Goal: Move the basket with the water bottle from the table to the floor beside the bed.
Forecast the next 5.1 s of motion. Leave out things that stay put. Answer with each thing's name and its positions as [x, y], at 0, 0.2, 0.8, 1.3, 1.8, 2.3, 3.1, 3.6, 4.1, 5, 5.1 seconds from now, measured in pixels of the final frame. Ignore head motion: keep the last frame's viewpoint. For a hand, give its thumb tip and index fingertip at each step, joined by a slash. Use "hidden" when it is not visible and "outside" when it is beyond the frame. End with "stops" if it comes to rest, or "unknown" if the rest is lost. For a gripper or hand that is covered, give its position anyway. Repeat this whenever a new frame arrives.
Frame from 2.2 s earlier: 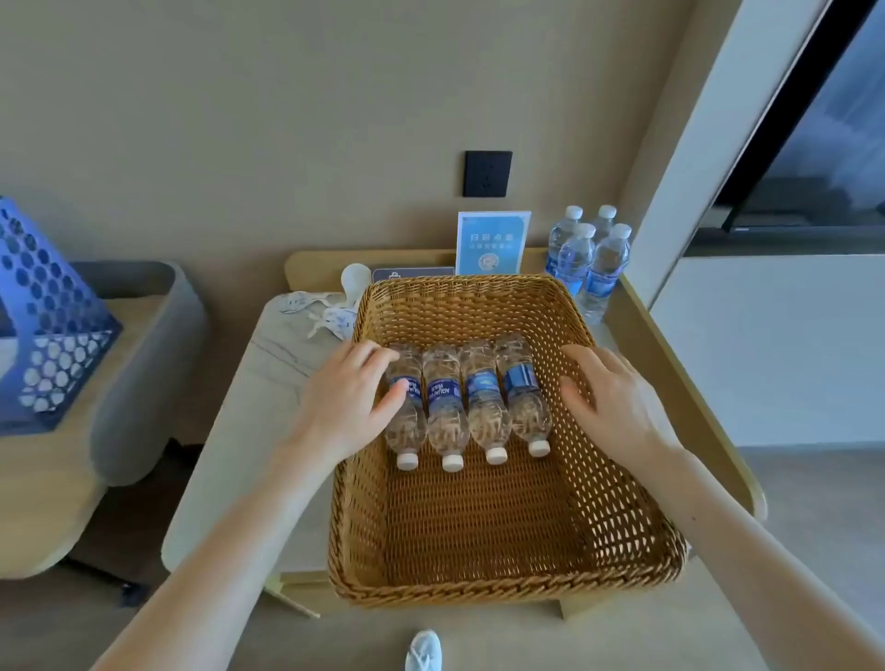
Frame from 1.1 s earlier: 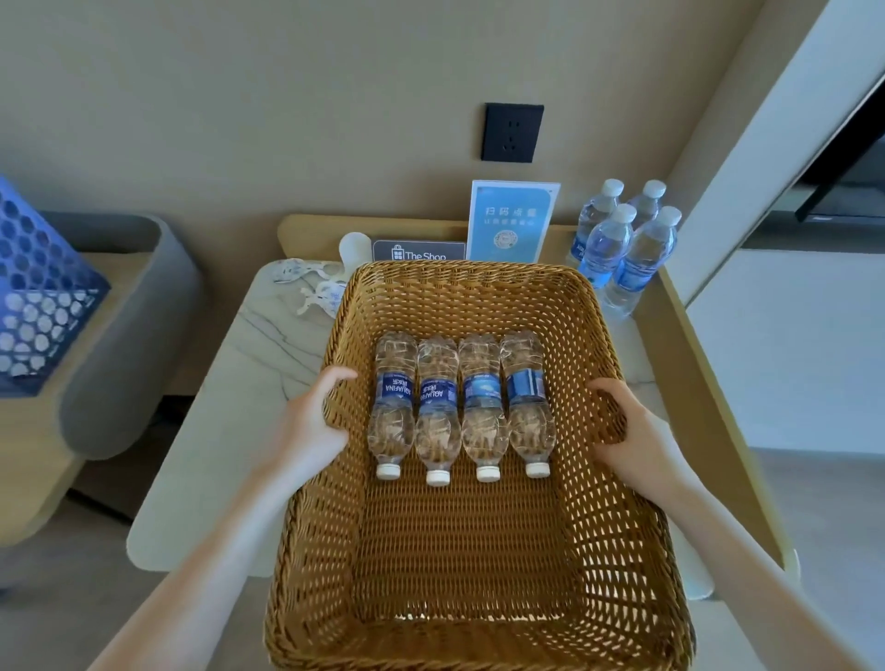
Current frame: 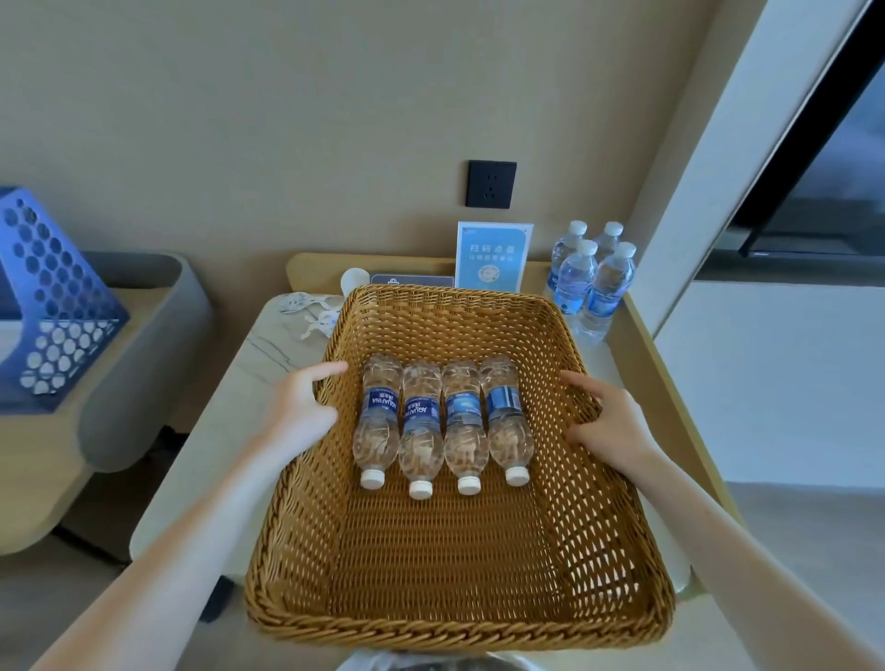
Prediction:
brown wicker basket: [456, 468] [455, 471] [450, 490] [428, 509] [304, 577] outside outside hidden hidden hidden hidden
left hand: [329, 419]/[349, 361] [323, 421]/[342, 363] [306, 445]/[322, 387] [252, 499]/[253, 430] [55, 668]/[46, 574] outside unknown
right hand: [568, 433]/[561, 373] [571, 442]/[561, 378] [565, 443]/[557, 380] [534, 438]/[511, 374] [402, 460]/[369, 398] [145, 608]/[84, 538] outside unknown

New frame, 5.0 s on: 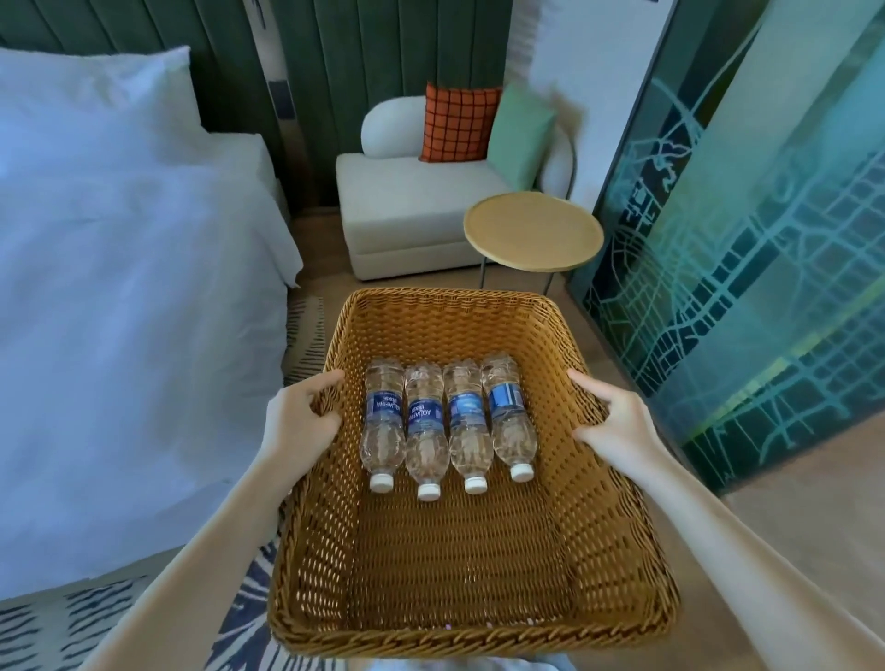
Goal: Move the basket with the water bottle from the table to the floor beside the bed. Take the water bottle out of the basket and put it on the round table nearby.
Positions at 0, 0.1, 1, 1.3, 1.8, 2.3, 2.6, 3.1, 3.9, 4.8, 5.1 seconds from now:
brown wicker basket: [462, 470] [466, 422] [413, 245] [391, 208] [390, 192] [389, 242] [396, 281] [404, 311] stops
left hand: [336, 414]/[342, 370] [350, 377]/[355, 338] [335, 224]/[332, 205] [323, 190]/[321, 176] [333, 180]/[333, 170] [345, 235]/[344, 227] [354, 275]/[355, 267] [367, 312]/[366, 303] [378, 308]/[376, 302] [371, 153]/[371, 160] [362, 116]/[360, 118]
right hand: [575, 434]/[567, 366] [566, 386]/[557, 329] [466, 223]/[457, 195] [443, 196]/[438, 172] [435, 186]/[429, 168] [427, 235]/[424, 221] [429, 274]/[426, 261] [435, 305]/[431, 292] [421, 301]/[421, 295] [399, 157]/[404, 160] [404, 120]/[408, 125]

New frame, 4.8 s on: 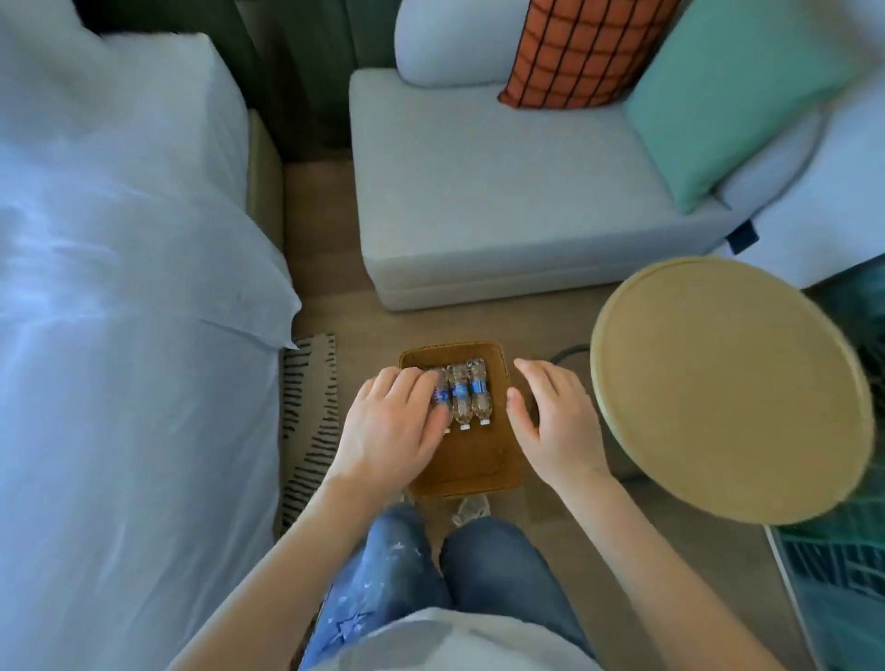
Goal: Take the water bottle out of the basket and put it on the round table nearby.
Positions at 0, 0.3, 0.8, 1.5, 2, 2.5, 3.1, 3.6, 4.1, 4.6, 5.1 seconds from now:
left hand: [439, 399]/[433, 382] [424, 397]/[414, 358] [433, 377]/[422, 351] [428, 223]/[446, 222] [434, 299]/[456, 300] [499, 273]/[519, 282] [481, 267]/[498, 280] [454, 364]/[463, 371] [463, 406]/[475, 415] [453, 421]/[472, 431] [454, 422]/[469, 428]
right hand: [513, 388]/[519, 367] [569, 393]/[567, 359] [580, 375]/[584, 346] [518, 324]/[551, 313] [484, 425]/[515, 427] [516, 402]/[544, 420] [456, 341]/[467, 362] [428, 393]/[434, 405] [435, 412]/[434, 430] [436, 420]/[426, 440] [430, 422]/[422, 446]

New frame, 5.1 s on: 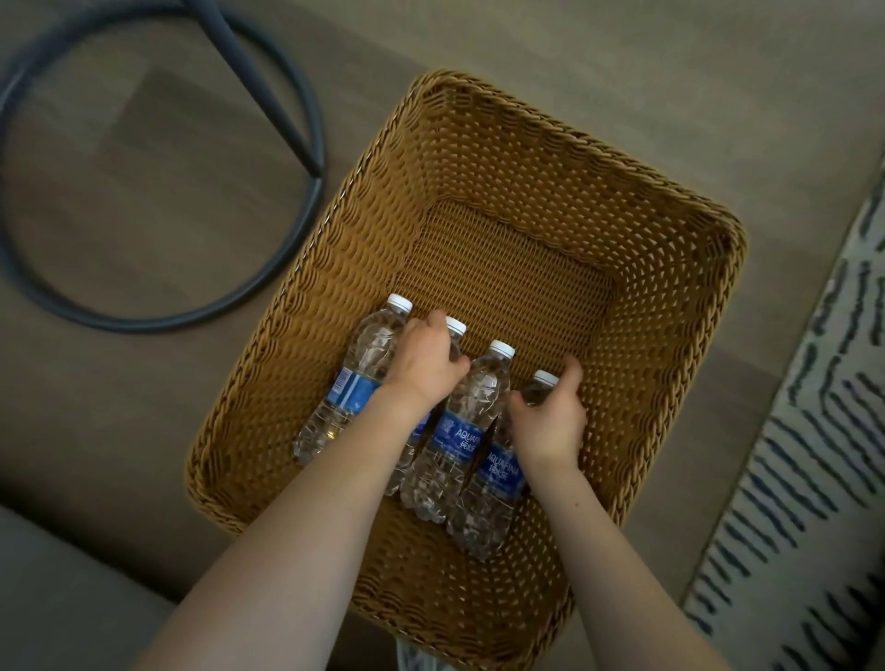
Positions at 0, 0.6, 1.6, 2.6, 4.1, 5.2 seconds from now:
clear water bottle with blue label: [423, 408] [405, 426] hidden hidden hidden hidden
left hand: [464, 355]/[441, 319] [459, 397]/[436, 340] unknown
right hand: [519, 391]/[573, 353] [480, 429]/[519, 380] unknown

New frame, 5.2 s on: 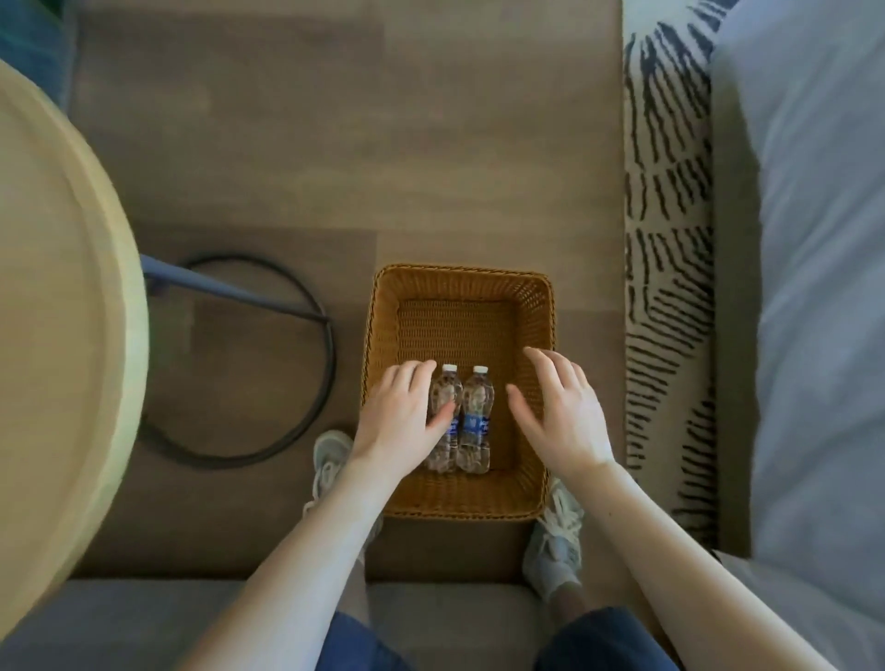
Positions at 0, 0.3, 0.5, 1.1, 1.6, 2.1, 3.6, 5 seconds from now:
clear water bottle with blue label: [476, 421] [476, 421] [476, 421] [482, 422] [522, 378] hidden outside outside
clear water bottle with blue label: [444, 419] [444, 419] [444, 419] [446, 422] [452, 388] hidden outside outside
left hand: [452, 401]/[430, 360] [454, 399]/[432, 367] [455, 396]/[430, 371] [463, 400]/[439, 386] [469, 418]/[438, 368] unknown
right hand: [511, 384]/[529, 350] [475, 394]/[492, 369] [471, 390]/[494, 368] [470, 398]/[485, 386] [499, 389]/[534, 345] unknown

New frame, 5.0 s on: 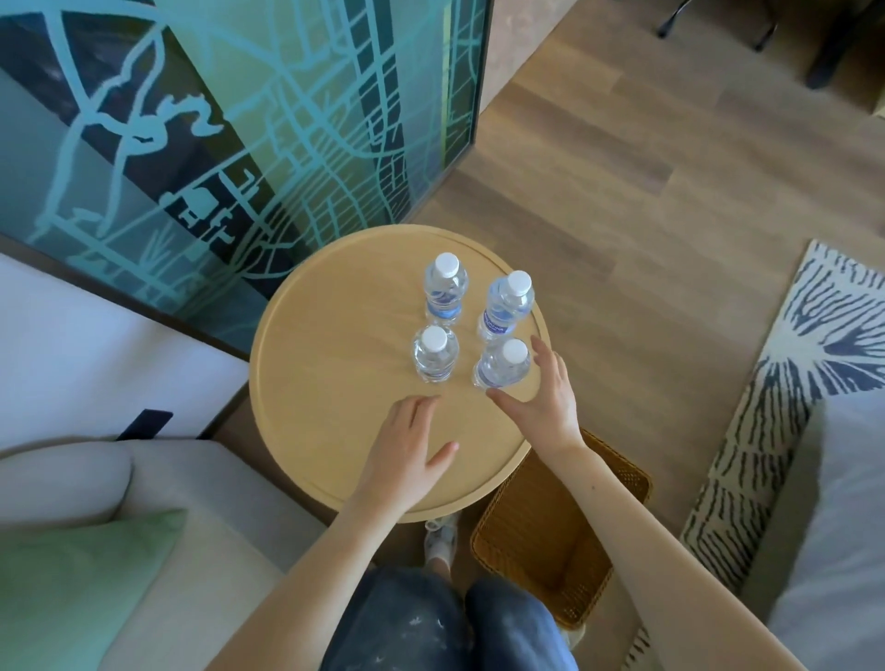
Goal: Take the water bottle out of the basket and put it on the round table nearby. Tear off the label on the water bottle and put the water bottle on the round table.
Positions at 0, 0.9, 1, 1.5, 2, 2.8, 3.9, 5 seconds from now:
clear water bottle with blue label: [501, 365] [603, 422] [663, 444] hidden hidden hidden outside hidden
left hand: [453, 443]/[435, 401] [484, 490]/[467, 446] [499, 506]/[481, 460] outside/[874, 498] unknown
right hand: [487, 389]/[531, 336] [578, 427]/[609, 382] [637, 448]/[675, 396] unknown

